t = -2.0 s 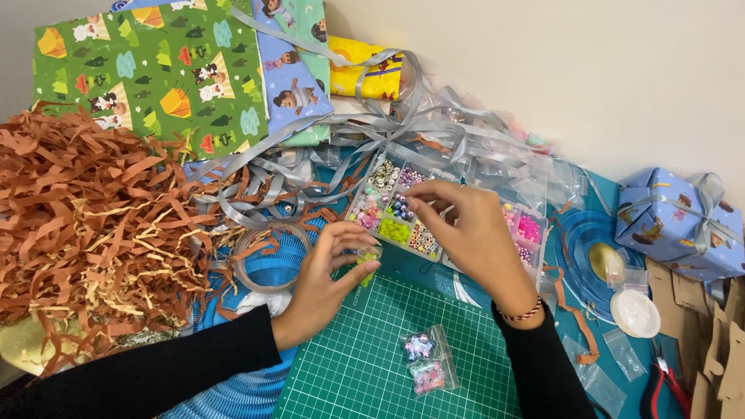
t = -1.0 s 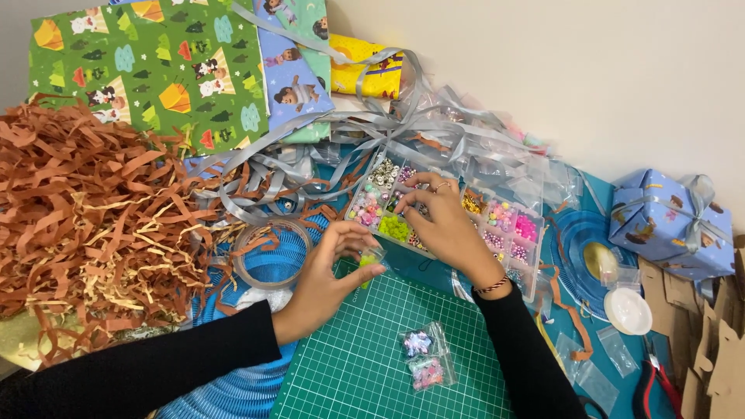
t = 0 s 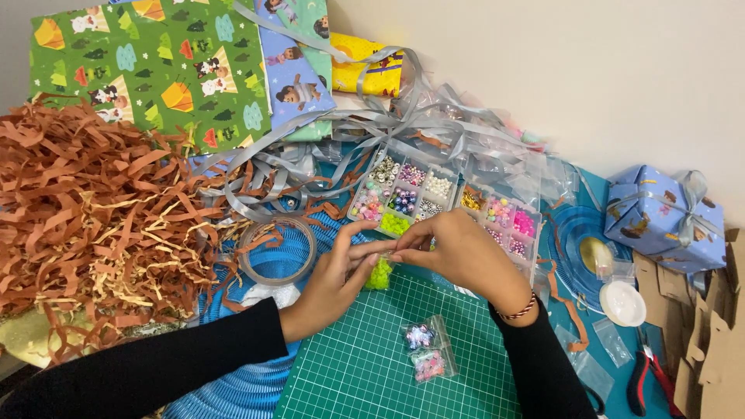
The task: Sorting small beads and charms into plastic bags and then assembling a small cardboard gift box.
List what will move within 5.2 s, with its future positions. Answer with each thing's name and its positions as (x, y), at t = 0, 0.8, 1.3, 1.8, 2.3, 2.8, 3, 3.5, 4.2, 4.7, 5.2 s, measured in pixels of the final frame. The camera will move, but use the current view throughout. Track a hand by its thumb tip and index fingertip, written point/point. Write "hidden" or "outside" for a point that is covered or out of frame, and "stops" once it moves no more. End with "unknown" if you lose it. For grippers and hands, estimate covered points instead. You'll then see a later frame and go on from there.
small bag of lime green beads: (380, 272) (394, 318) (405, 327) (413, 330) (417, 324) (421, 311) (441, 316) (416, 266) (398, 302) (397, 304) (386, 301)
left hand: (369, 260)/(376, 226) (406, 296)/(413, 268) (416, 311)/(418, 279) (421, 313)/(421, 285) (419, 339)/(398, 335) (422, 330)/(387, 325) (403, 306)/(382, 333) (391, 273)/(386, 315) (395, 279)/(396, 262) (385, 281)/(395, 271) (375, 271)/(389, 263)
right hand: (397, 259)/(398, 258) (414, 317)/(413, 322) (423, 311)/(418, 316) (428, 318)/(420, 318) (432, 315)/(424, 317) (444, 308)/(437, 312) (459, 309)/(450, 313) (454, 292)/(439, 283) (431, 314)/(410, 304) (420, 319)/(409, 301) (429, 316)/(413, 295)

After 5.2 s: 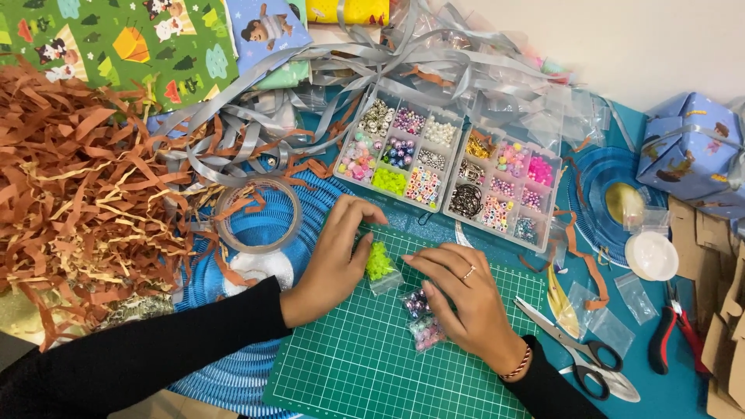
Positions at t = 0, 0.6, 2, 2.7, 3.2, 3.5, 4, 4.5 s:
small bag of lime green beads: (381, 267) (384, 259) (396, 268) (388, 256) (389, 264) (395, 260) (404, 270) (404, 262)
left hand: (368, 235)/(382, 225) (370, 238)/(381, 230) (395, 257)/(392, 241) (378, 241)/(389, 240) (382, 275)/(397, 253) (407, 275)/(401, 236) (403, 281)/(403, 255) (416, 329)/(411, 297)
right hand: (426, 283)/(408, 260) (404, 292)/(387, 262) (436, 271)/(416, 252) (427, 273)/(408, 257) (461, 290)/(438, 264) (481, 351)/(460, 319) (431, 356)/(444, 297) (449, 331)/(449, 277)

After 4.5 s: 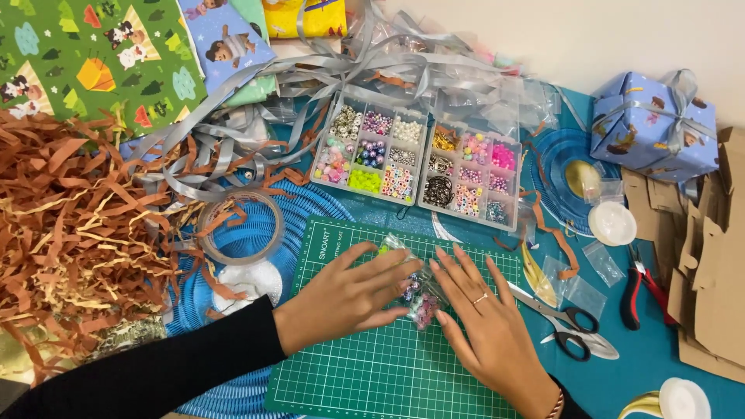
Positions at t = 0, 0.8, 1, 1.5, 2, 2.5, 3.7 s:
brown cardboard folding box: (719, 274) (719, 274) (719, 274) (719, 274) (719, 274) outside outside
left hand: (406, 316)/(398, 287) (409, 318)/(405, 293) (405, 309)/(403, 299) (404, 339)/(414, 306) (401, 332)/(426, 311) (400, 324)/(425, 316) (395, 328)/(424, 319)
right hand: (437, 313)/(430, 263) (442, 303)/(417, 279) (443, 303)/(419, 279) (449, 302)/(426, 290) (728, 257)/(703, 232) (714, 265)/(732, 251) (723, 337)/(722, 326)

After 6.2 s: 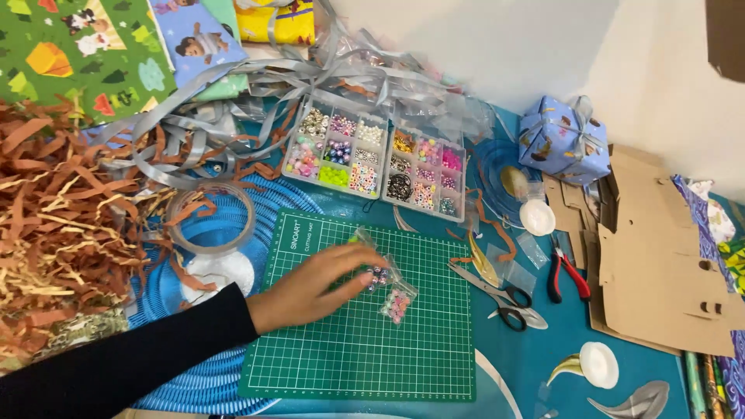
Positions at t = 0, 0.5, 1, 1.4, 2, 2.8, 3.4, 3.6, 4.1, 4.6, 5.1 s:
brown cardboard folding box: (728, 41) (370, 279) (360, 285) (357, 277) (384, 267) (382, 254) (377, 251) (376, 250) (377, 254) (371, 252) (377, 284)
left hand: (368, 278)/(389, 267) (313, 224)/(299, 154) (297, 221)/(294, 176) outside/(408, 408) (414, 332)/(397, 364) (418, 357)/(392, 355) (400, 364)/(391, 356) (406, 368)/(399, 358) (405, 367)/(404, 363) (405, 357)/(400, 363) (473, 238)/(415, 248)
right hand: (577, 141)/(585, 81) outside/(356, 403) (466, 336)/(439, 323) (436, 348)/(433, 351) (446, 388)/(435, 374) (422, 384)/(414, 370) (414, 376)/(413, 366) (433, 383)/(432, 381) (428, 362)/(421, 359) (431, 302)/(423, 295) (438, 309)/(434, 301)

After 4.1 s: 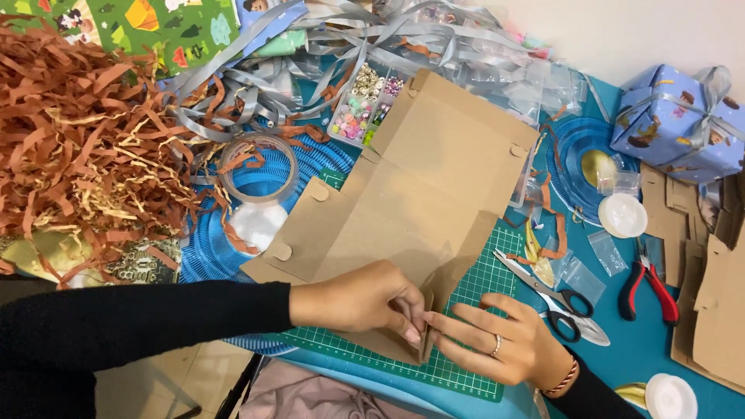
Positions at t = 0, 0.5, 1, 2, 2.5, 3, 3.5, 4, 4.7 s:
brown cardboard folding box: (407, 221) (403, 219) (404, 252) (395, 230) (386, 229) (393, 240) (377, 211) (370, 203) (399, 236)
left hand: (419, 342)/(419, 338) (424, 333)/(418, 338) (523, 221)/(455, 223) (434, 277)/(433, 267) (399, 281)/(440, 264) (360, 209)/(364, 209) (327, 204)/(313, 143) (327, 192)/(313, 150) (332, 224)/(334, 205)
right hand: (442, 342)/(436, 337) (456, 280)/(448, 271) (463, 289)/(459, 279) (450, 288)/(448, 278) (459, 275)/(460, 266) (452, 273)/(436, 269) (502, 195)/(490, 177) (492, 305)/(490, 258) (413, 329)/(416, 331)

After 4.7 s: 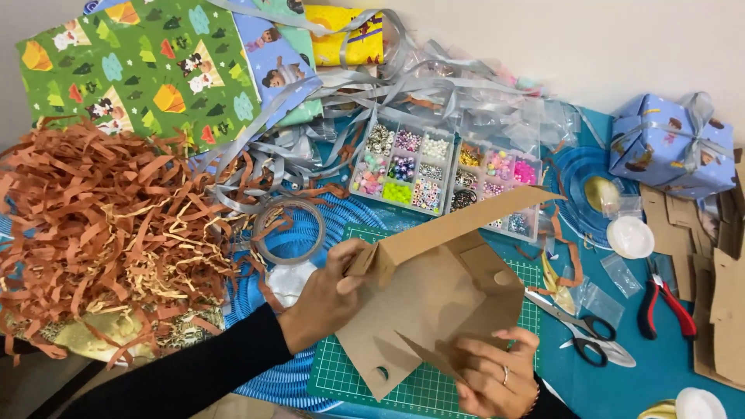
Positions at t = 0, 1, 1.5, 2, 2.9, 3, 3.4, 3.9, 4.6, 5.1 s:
brown cardboard folding box: (431, 285) (365, 275) (366, 264) (373, 274) (373, 277) (372, 278) (373, 276) (369, 272) (374, 263) (361, 270)
left hand: (363, 276)/(365, 259) (435, 365)/(450, 325) (442, 341)/(468, 327) (444, 360)/(476, 333) (461, 357)/(472, 342) (461, 348)/(459, 337) (465, 338)/(467, 327) (460, 375)/(481, 335) (449, 368)/(456, 316) (372, 346)/(369, 333)
right hand: (460, 380)/(460, 379) (450, 409)/(461, 410) (437, 380)/(437, 370) (478, 361)/(472, 348) (481, 377)/(466, 348) (480, 368)/(467, 347) (479, 363)/(467, 348) (462, 356)/(487, 363) (471, 329)/(470, 324) (430, 341)/(434, 327)

